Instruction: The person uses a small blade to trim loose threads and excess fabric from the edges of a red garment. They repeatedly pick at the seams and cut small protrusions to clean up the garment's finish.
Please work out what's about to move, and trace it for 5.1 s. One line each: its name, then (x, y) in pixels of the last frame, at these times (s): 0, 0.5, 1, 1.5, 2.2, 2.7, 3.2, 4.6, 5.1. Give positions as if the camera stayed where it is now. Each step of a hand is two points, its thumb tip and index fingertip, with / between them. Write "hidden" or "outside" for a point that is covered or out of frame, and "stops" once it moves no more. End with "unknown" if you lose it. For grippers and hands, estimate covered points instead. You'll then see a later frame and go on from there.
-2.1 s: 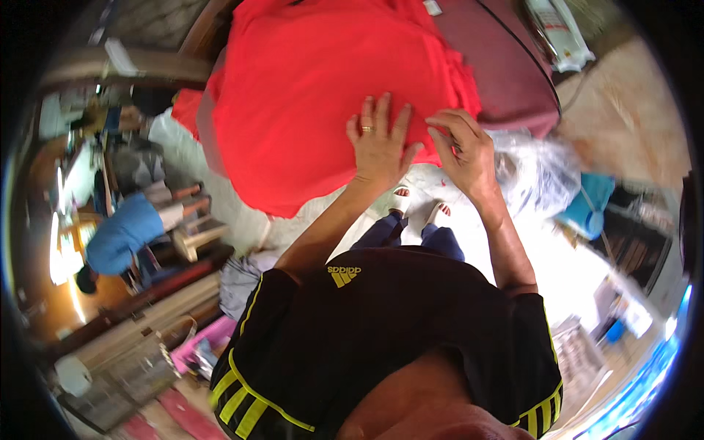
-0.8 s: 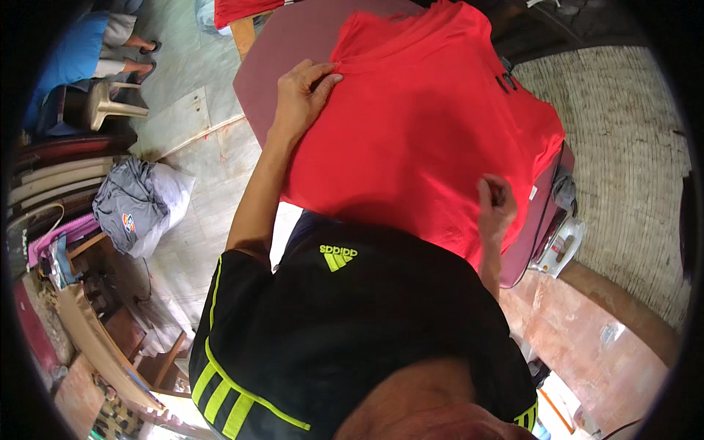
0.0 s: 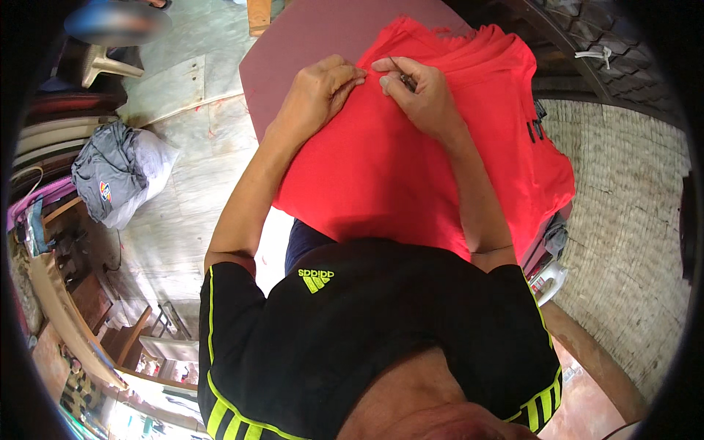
small metal thread snips: (404, 78) (379, 73) (372, 72) (410, 76) (392, 71) (385, 65) (398, 72) (378, 73) (407, 90)
left hand: (357, 79)/(360, 72) (354, 59)/(351, 56) (350, 63)/(355, 56) (376, 82)/(367, 62) (360, 58)/(355, 62) (353, 52)/(349, 53) (357, 67)/(357, 70) (358, 60)/(358, 57) (363, 104)/(350, 84)
right hand: (384, 81)/(379, 69) (379, 83)/(384, 69) (372, 80)/(383, 76) (393, 82)/(402, 69) (396, 77)/(400, 68) (390, 69)/(387, 56) (391, 77)/(386, 60) (382, 78)/(383, 70) (386, 95)/(393, 78)

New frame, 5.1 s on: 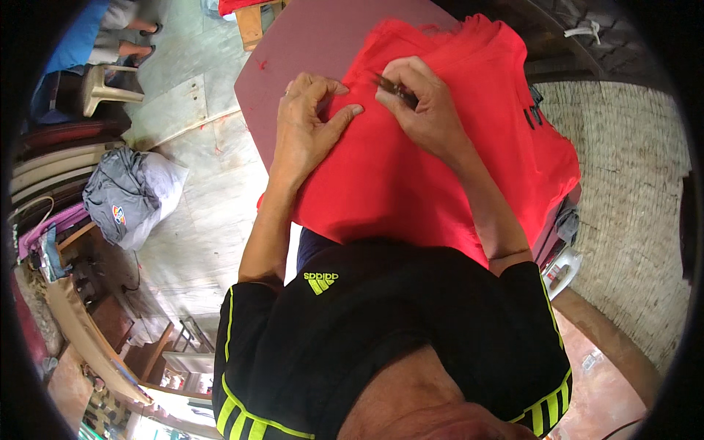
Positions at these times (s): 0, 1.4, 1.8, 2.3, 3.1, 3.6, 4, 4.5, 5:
red T-shirt: (420, 141) (436, 175) (435, 174) (431, 171) (434, 172) (443, 170) (435, 172) stops
small metal thread snips: (397, 91) (419, 136) (387, 135) (367, 133) (410, 124) (408, 132) (370, 155) (384, 132) (375, 127)
left hand: (356, 109)/(341, 91) (349, 132)/(360, 121) (347, 122)/(346, 121) (345, 120)/(344, 118) (363, 136)/(366, 106) (366, 97)/(380, 86) (349, 127)/(356, 112) (353, 120)/(349, 119) (351, 114)/(351, 110)
right hand: (377, 99)/(382, 81) (398, 135)/(405, 114) (376, 140)/(383, 123) (369, 138)/(375, 130) (393, 126)/(394, 114) (402, 140)/(404, 126) (376, 153)/(371, 141) (382, 142)/(390, 127) (374, 135)/(386, 130)

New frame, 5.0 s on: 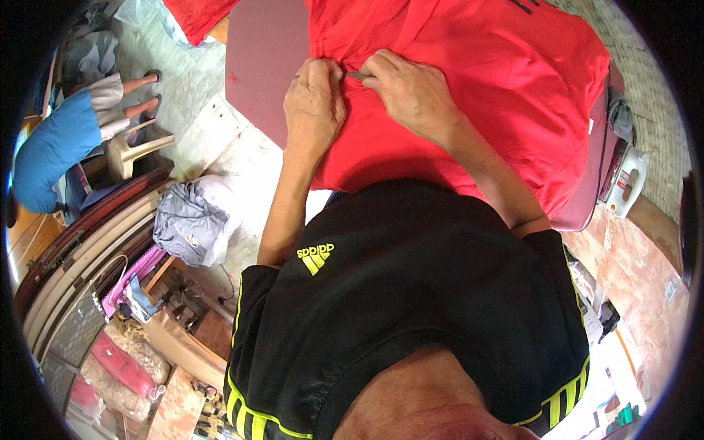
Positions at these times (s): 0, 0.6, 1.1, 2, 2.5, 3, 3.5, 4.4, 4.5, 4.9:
red T-shirt: (445, 93) (441, 92) (441, 90) (443, 86) (441, 87) (446, 84) (443, 79) (421, 81) (424, 84) (429, 83)
small metal thread snips: (361, 76) (396, 78) (376, 83) (383, 102) (374, 93) (395, 73) (400, 50) (458, 12) (419, 6) (398, 11)
left hand: (333, 74)/(330, 71) (344, 85)/(341, 71) (341, 94)/(333, 94) (340, 94)/(334, 94) (338, 96)/(331, 98) (344, 93)/(331, 78) (349, 78)/(337, 63) (410, 116)/(408, 86) (429, 133)/(430, 106) (330, 84)/(322, 77)
right hand: (363, 84)/(373, 74) (378, 88)/(378, 67) (362, 91)/(358, 71) (376, 107)/(369, 93) (358, 100)/(352, 76) (372, 78)/(376, 71) (373, 55)/(374, 58) (414, 16)/(407, 28) (382, 15)/(379, 30) (379, 17)/(368, 27)

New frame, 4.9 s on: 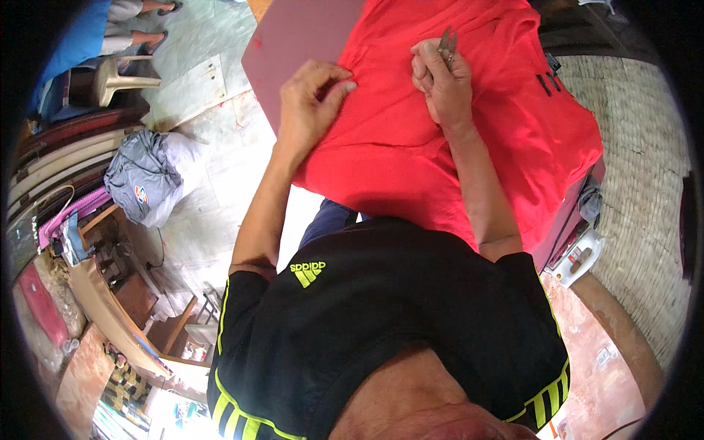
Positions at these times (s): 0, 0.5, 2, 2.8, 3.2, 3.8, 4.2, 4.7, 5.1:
red T-shirt: (442, 121) (427, 121) (441, 112) stops
small metal thread snips: (447, 49) (374, 69) (405, 38) (370, 55) (386, 60) (394, 54) (413, 56) (378, 52) (405, 66)
left hand: (351, 85)/(347, 76) (330, 96)/(327, 84) (352, 62)/(355, 52) (341, 57)/(351, 48) (314, 40)/(311, 27) (368, 55)/(361, 43) (367, 49)/(368, 49) (361, 45)/(360, 49) (286, 24)/(281, 16)
right hand: (428, 47)/(413, 51) (360, 71)/(365, 59) (406, 42)/(399, 37) (371, 64)/(379, 55) (381, 71)/(388, 56) (386, 61)/(392, 48) (393, 63)/(405, 47) (384, 59)/(387, 49) (392, 66)/(394, 48)

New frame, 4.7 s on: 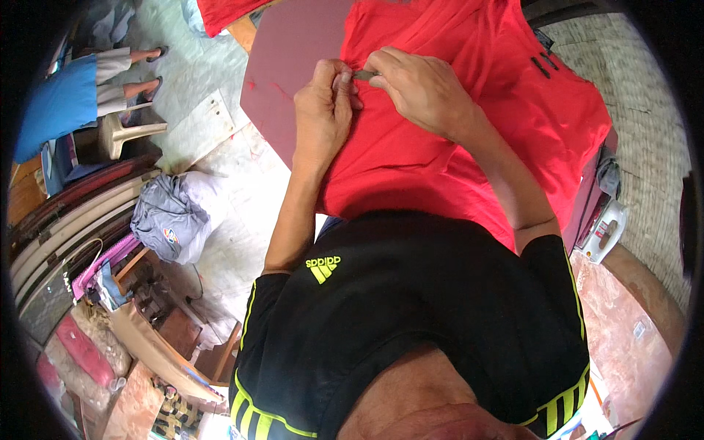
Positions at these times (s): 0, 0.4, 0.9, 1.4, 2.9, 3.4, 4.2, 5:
red T-shirt: (449, 123) (445, 122) (457, 130) (462, 131) (455, 116) (451, 118) (457, 121) (461, 125)
small metal thread snips: (366, 75) (396, 83) (427, 91) (428, 85) (419, 115) (420, 121) (401, 108) (419, 107)
left hand: (348, 72)/(349, 75) (270, 67)/(262, 60) (388, 111)/(389, 94) (389, 109)/(401, 101) (371, 114)/(411, 83) (381, 104)/(376, 91) (375, 108)/(366, 105) (378, 107)/(381, 100)
right hand: (374, 81)/(375, 69) (383, 87)/(382, 67) (405, 107)/(408, 81) (409, 103)/(405, 83) (407, 116)/(411, 104) (417, 115)/(411, 106) (390, 106)/(393, 102) (409, 112)/(410, 102)

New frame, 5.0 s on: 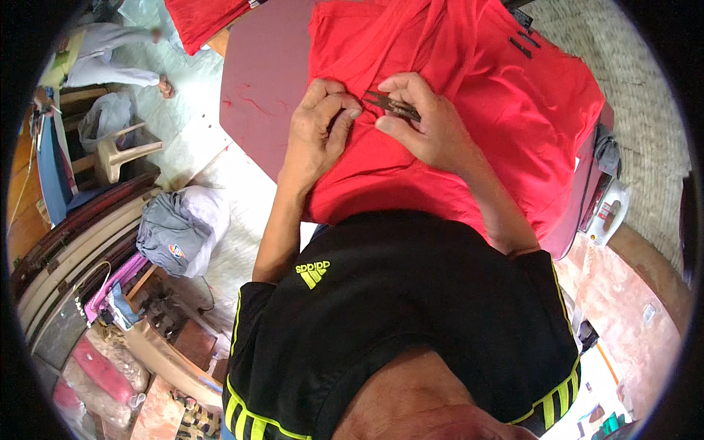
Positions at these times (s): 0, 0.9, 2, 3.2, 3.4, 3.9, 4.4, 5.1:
red T-shirt: (440, 119) (438, 120) (429, 121) (427, 139) (422, 139) (417, 137) (421, 131) (421, 132)
small metal thread snips: (394, 106) (403, 114) (404, 88) (344, 116) (353, 107) (339, 123) (384, 103) (404, 104)
left hand: (352, 110)/(354, 103) (233, 116)/(225, 108) (286, 110)/(283, 104) (315, 124)/(317, 114) (307, 123)/(314, 111) (294, 112)/(300, 100) (324, 153)/(309, 142) (253, 99)/(249, 94)
right hand: (384, 112)/(384, 101) (390, 130)/(391, 105) (381, 95)/(389, 100) (353, 122)/(347, 106) (356, 116)/(352, 99) (348, 122)/(341, 112) (365, 114)/(371, 105) (378, 107)/(386, 108)

